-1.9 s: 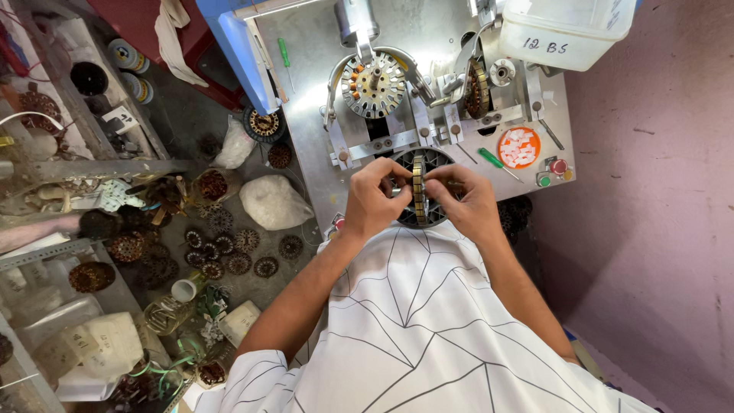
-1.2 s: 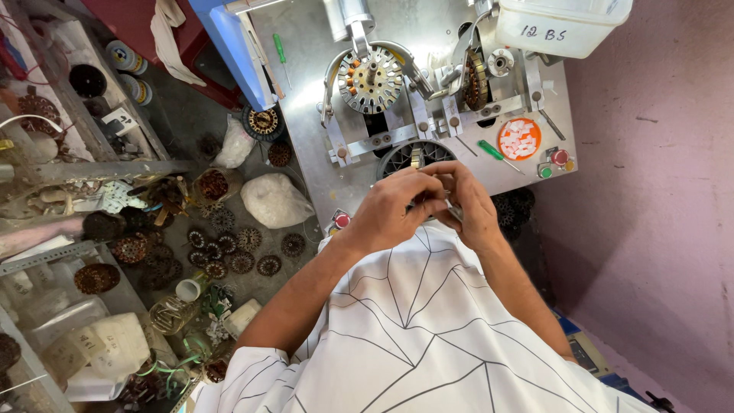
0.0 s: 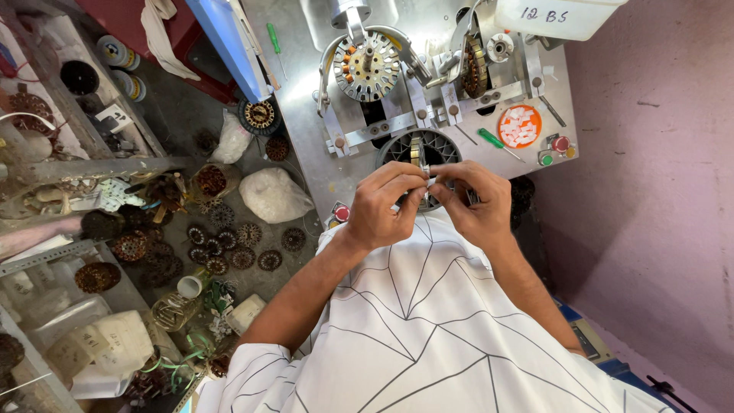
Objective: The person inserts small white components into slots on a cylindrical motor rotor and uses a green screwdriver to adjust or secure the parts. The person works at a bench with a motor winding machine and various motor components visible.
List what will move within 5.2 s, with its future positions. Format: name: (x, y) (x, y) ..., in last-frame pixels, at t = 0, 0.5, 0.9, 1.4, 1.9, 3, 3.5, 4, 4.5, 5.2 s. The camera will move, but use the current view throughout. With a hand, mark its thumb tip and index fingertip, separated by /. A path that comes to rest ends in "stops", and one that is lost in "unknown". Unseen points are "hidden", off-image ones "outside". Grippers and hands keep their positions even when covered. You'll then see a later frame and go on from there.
small white insulation piece: (431, 182) (436, 158) (431, 170) (428, 168) hidden hidden hidden hidden hidden hidden
left hand: (420, 187)/(422, 184) (438, 211)/(420, 128) (441, 210)/(425, 140) (410, 174)/(411, 164) (413, 172)/(413, 166) (447, 189)/(443, 187) (431, 170)/(428, 166) (433, 176)/(433, 169) (433, 190)/(430, 183) (441, 204)/(421, 131)
right hand: (431, 186)/(436, 171) (442, 165)/(444, 151) (437, 172)/(436, 164) (437, 173)/(439, 163) (433, 176)/(435, 166) (478, 148)/(428, 161) (453, 177)/(454, 169) (447, 177)/(450, 171) (442, 186)/(445, 181) (445, 171)/(446, 155)

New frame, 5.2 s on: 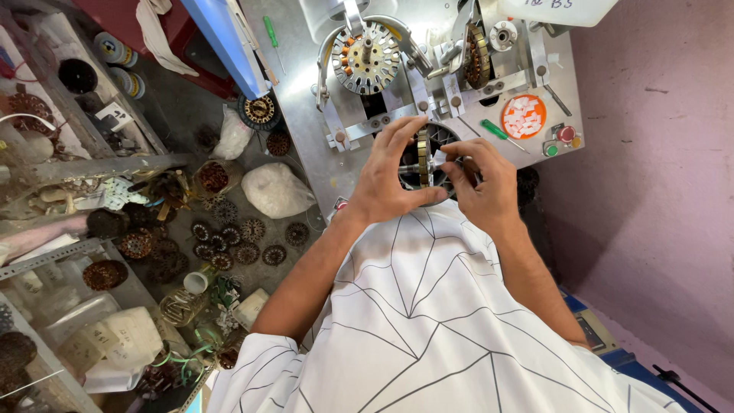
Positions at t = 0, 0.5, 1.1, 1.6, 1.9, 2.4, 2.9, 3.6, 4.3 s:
left hand: (442, 197)/(421, 123) (443, 205)/(431, 128) (414, 169)/(416, 159) (415, 165)/(416, 158) (449, 192)/(452, 182) (428, 160)/(432, 154) (437, 172)/(435, 163) (438, 173)/(434, 164) (425, 181)/(425, 178)
right hand: (446, 163)/(447, 147) (440, 159)/(440, 152) (441, 166)/(441, 154) (440, 158)/(436, 150) (486, 139)/(435, 133) (440, 176)/(448, 168) (448, 170)/(454, 164) (450, 169)/(457, 165) (436, 181)/(441, 166)

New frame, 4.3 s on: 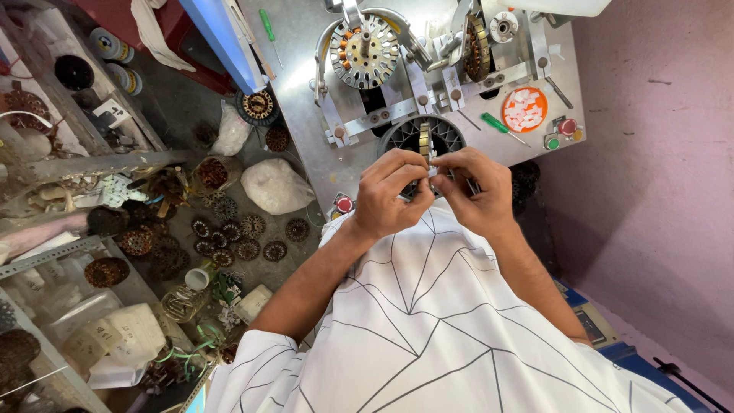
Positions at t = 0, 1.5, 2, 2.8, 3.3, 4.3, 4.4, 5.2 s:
bunch of white insulation pieces: hidden (470, 176) (459, 197) hidden hidden hidden hidden hidden
left hand: (424, 178)/(423, 175) (418, 157)/(414, 148) (446, 190)/(445, 183) (439, 157)/(435, 135) (436, 160)/(436, 154) (367, 119)/(355, 113) (355, 103)/(357, 108) (351, 94)/(361, 102)
right hand: (434, 178)/(439, 162) (482, 132)/(449, 133) (488, 140)/(433, 140) (458, 164)/(460, 159) (452, 165)/(456, 158) (455, 163)/(458, 146) stops

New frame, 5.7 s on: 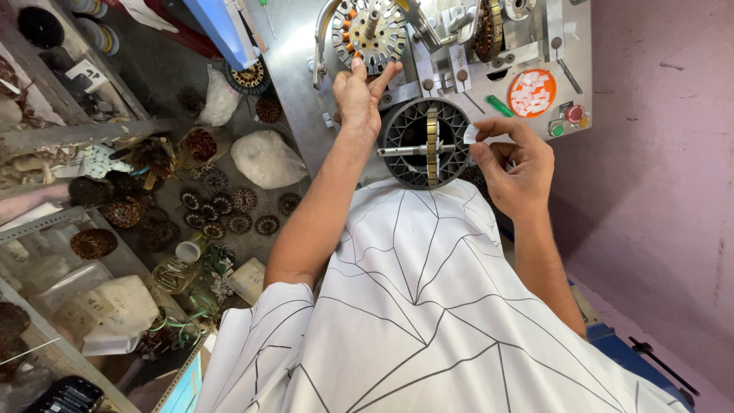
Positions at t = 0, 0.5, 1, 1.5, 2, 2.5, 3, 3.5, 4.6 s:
slotted motor rotor with shaft: (432, 147) (432, 147) (445, 143) (439, 148) (440, 144) (439, 133) (437, 122) stops
small white insulation piece: (470, 134) (470, 137) (445, 126) (441, 141) hidden hidden hidden hidden hidden
left hand: (353, 57)/(362, 70) (356, 49)/(363, 62) (447, 192)/(444, 94) (445, 186)/(442, 113) (424, 140)/(424, 129) (463, 171)/(465, 165) (474, 184)/(473, 178) (474, 183)/(489, 175) (452, 159)/(454, 148)
right hand: (474, 145)/(482, 128) (473, 147)/(479, 133) (451, 129)/(454, 123) (447, 152)/(452, 128) (444, 143)/(445, 137) (502, 104)/(454, 123) (504, 111)/(459, 140) (498, 116)/(452, 145) (478, 146)/(466, 152)

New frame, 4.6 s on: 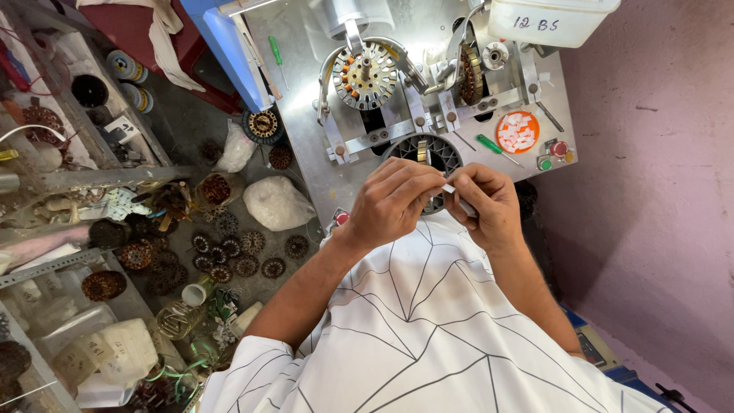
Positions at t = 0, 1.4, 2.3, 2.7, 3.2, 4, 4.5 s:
slotted motor rotor with shaft: (423, 155) (423, 155) (425, 168) (426, 175) (425, 170) (423, 161) (423, 161)
small white insulation piece: (448, 188) (440, 174) (432, 170) hidden hidden hidden hidden
small white insulation piece: hidden hidden hidden hidden (474, 190) (434, 176) (443, 177)
left hand: (437, 187)/(437, 177) (436, 188)/(431, 174) (427, 194)/(417, 149) (419, 178)/(415, 169) (449, 197)/(457, 185) (426, 170)/(431, 156) (438, 186)/(434, 177)
right hand: (463, 177)/(453, 183) (446, 177)/(447, 166) (436, 175)/(438, 165) (436, 177)/(437, 170) (486, 140)/(455, 155) (438, 188)/(441, 183) (448, 180)/(454, 175)

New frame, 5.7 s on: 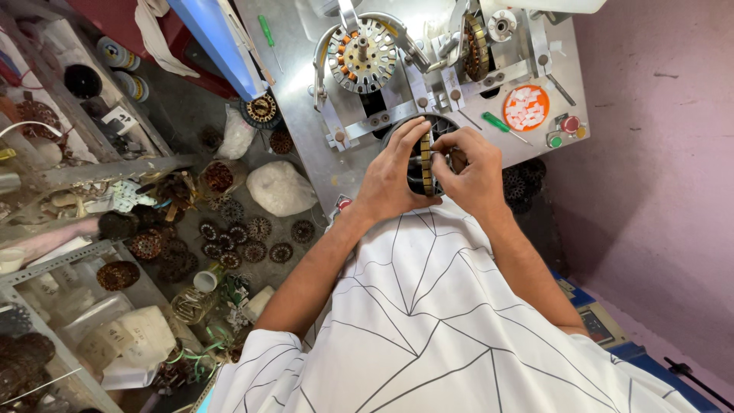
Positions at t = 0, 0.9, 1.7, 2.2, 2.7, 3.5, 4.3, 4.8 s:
slotted motor rotor with shaft: (427, 163) (426, 164) (413, 173) (328, 237) (333, 201) hidden (306, 265) (306, 265)
left hand: (439, 202)/(426, 124) (438, 206)/(427, 125) (432, 213)/(403, 126) (377, 266)/(284, 223) (332, 211)/(331, 203) (273, 227)/(272, 224) (317, 208)/(317, 204) (309, 175)/(302, 171)
right hand: (438, 155)/(439, 146) outside/(652, 13) (532, 77)/(533, 112) (344, 225)/(335, 215) (345, 184)/(361, 179) (458, 172)/(462, 171) (410, 189)/(415, 182) (416, 182)/(416, 176)

